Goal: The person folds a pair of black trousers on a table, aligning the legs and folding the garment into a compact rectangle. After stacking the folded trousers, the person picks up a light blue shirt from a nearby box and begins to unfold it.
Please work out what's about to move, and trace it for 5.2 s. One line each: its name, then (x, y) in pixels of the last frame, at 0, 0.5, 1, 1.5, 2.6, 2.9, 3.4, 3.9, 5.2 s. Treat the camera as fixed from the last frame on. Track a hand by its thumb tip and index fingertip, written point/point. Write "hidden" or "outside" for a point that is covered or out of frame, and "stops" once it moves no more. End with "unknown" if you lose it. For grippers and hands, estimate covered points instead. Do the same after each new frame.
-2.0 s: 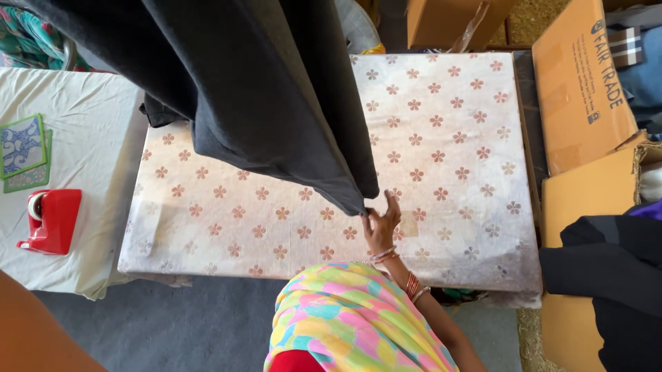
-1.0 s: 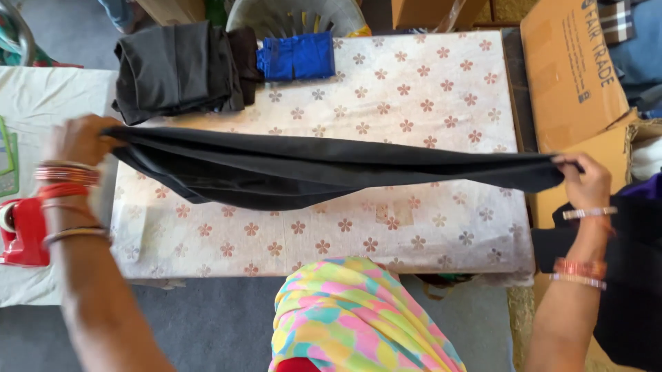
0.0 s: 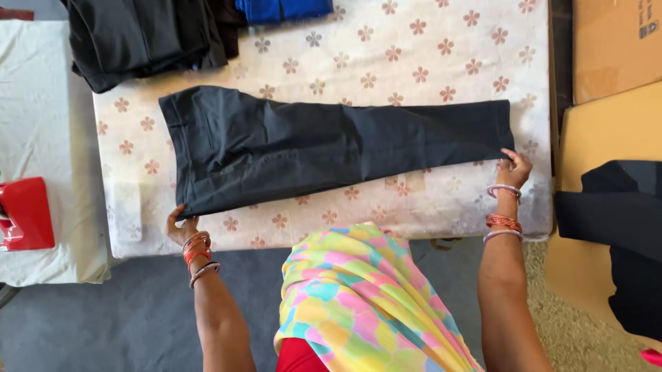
black trousers: (326, 145) (333, 152) (328, 172) (342, 189) (359, 182) (355, 179) (353, 180) (350, 179) (337, 171)
left hand: (192, 214)/(180, 204) (195, 208)/(208, 212) (186, 212)/(180, 216) (211, 235)/(207, 237) (327, 210)/(318, 195) (332, 214)/(324, 190) (330, 219)/(320, 191) (327, 217)/(318, 189) (255, 131)/(256, 115)
right hand: (504, 161)/(503, 149) (509, 147)/(518, 154) (537, 148)/(542, 150) (526, 180)/(540, 180) (514, 135)/(515, 124) (505, 155)/(513, 148) (506, 160)/(515, 148) (502, 223)/(502, 216) (456, 154)/(462, 143)

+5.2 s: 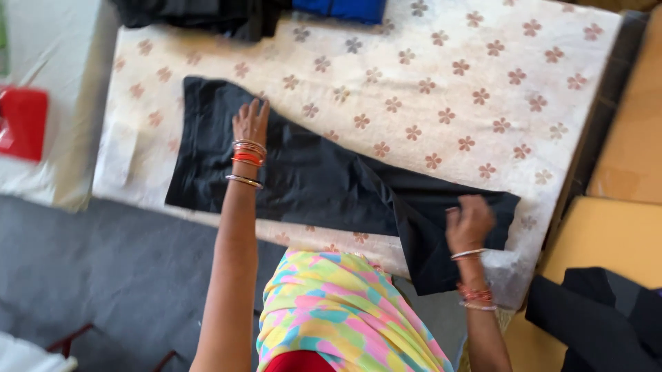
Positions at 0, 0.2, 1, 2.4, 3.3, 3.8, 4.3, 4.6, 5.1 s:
black trousers: (326, 186) (319, 189) (307, 195) (320, 184) (294, 165) (296, 158) (305, 166) (309, 166) (314, 172)
left hand: (260, 119)/(266, 103) (253, 103)/(256, 99) (203, 162)/(208, 154) (189, 94)/(185, 97) (178, 104)/(188, 100) (190, 118)/(191, 97) (180, 131)/(171, 99) (195, 119)/(209, 99) (195, 100)/(194, 98)
right hand: (450, 209)/(460, 200) (380, 227)/(397, 205) (382, 249)/(379, 237) (407, 157)/(407, 145) (259, 150)/(244, 142) (213, 135)/(204, 107) (224, 149)/(223, 124) (228, 155)/(228, 130) (232, 157)/(229, 132)

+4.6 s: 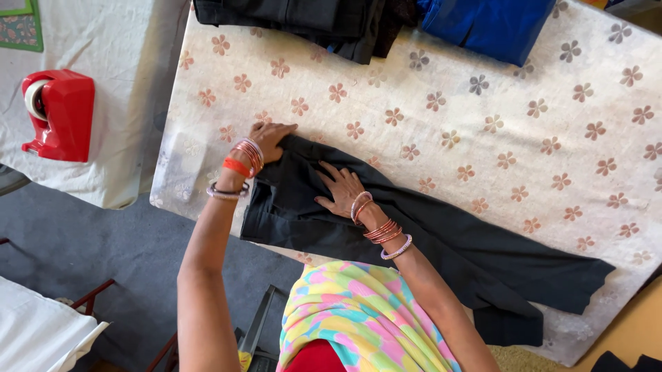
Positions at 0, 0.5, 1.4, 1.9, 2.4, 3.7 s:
black trousers: (403, 225) (405, 230) (409, 241) (415, 234) (425, 231) (420, 216)
left hand: (277, 150)/(295, 127) (279, 127)/(277, 124) (294, 143)/(285, 133) (286, 128)/(278, 125) (296, 122)/(285, 104) (278, 124)/(280, 100)
right hand: (317, 202)/(317, 171) (321, 204)/(318, 174) (577, 271)/(592, 259) (602, 269)/(605, 270) (602, 266)/(616, 262) (509, 344)/(515, 340)

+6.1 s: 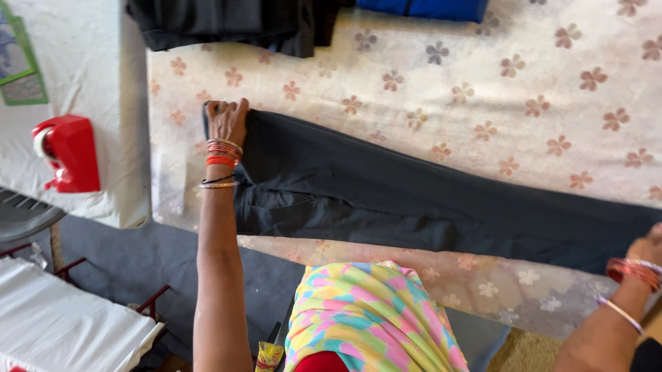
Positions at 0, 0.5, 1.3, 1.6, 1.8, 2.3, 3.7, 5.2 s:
black trousers: (414, 203) (394, 205) (386, 180) (382, 183) (384, 186) (390, 186) (374, 176) (364, 203)
left hand: (238, 112)/(245, 107) (245, 105)/(246, 98) (245, 212)/(245, 226) (249, 204)/(256, 208) (246, 204)/(243, 214) (250, 202)/(244, 209) (240, 173)/(214, 185) (419, 211)/(421, 181)
right hand: (656, 230)/(645, 237) (641, 219)/(652, 230) (602, 248)/(606, 255) (573, 252)/(582, 254) (590, 255)/(602, 258) (604, 262)/(619, 258) (563, 275)/(591, 277) (455, 237)/(482, 214)

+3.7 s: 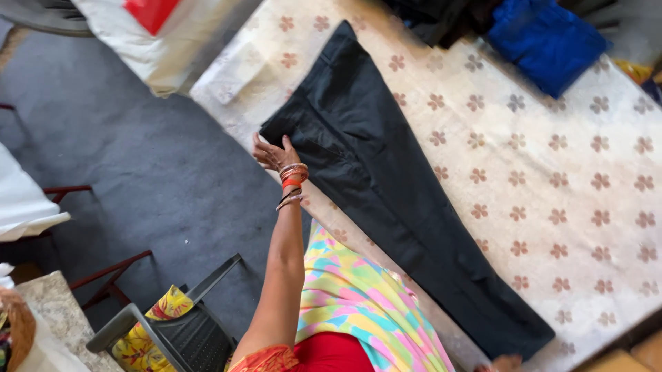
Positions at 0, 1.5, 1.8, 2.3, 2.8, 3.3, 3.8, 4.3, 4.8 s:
black trousers: (398, 196) (377, 216) (377, 216) (388, 219) (384, 220) (394, 220) (394, 220) (386, 214) (390, 215)
left hand: (286, 137)/(257, 133) (428, 240)/(440, 216) (409, 188)/(409, 162) (408, 187)/(407, 160) (407, 187)/(407, 159) (408, 187)/(409, 159) (407, 187)/(410, 160) (467, 250)/(466, 244) (459, 245)/(472, 231)
right hand: (515, 337)/(537, 343) (445, 274)/(473, 263) (547, 341)/(570, 344) (547, 336)/(561, 338) (545, 334)/(546, 337) (498, 297)/(522, 292) (541, 321)/(557, 316) (512, 297)/(521, 305) (553, 310)/(544, 326)

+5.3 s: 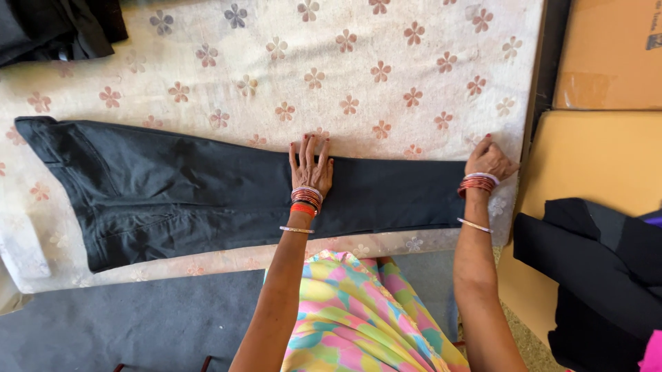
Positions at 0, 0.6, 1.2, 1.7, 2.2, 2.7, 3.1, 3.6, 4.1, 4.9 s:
black trousers: (251, 196) (237, 177) stops
left hand: (330, 161)/(326, 139) (335, 200)/(326, 168) (333, 208)/(332, 181) (247, 222)/(206, 202) (212, 187)/(194, 162) (71, 209)/(38, 202) (176, 161)/(148, 131) (42, 91)/(5, 66) (160, 167)/(133, 139) (112, 184)/(68, 161)
right hand: (487, 135)/(480, 152) (439, 169)/(466, 150) (362, 189)/(384, 169) (410, 188)/(444, 175) (385, 185)/(417, 173) (359, 184)/(389, 173) (334, 168)/(365, 162) (324, 168)/(354, 160) (329, 173)/(358, 165) (328, 189)/(355, 181)

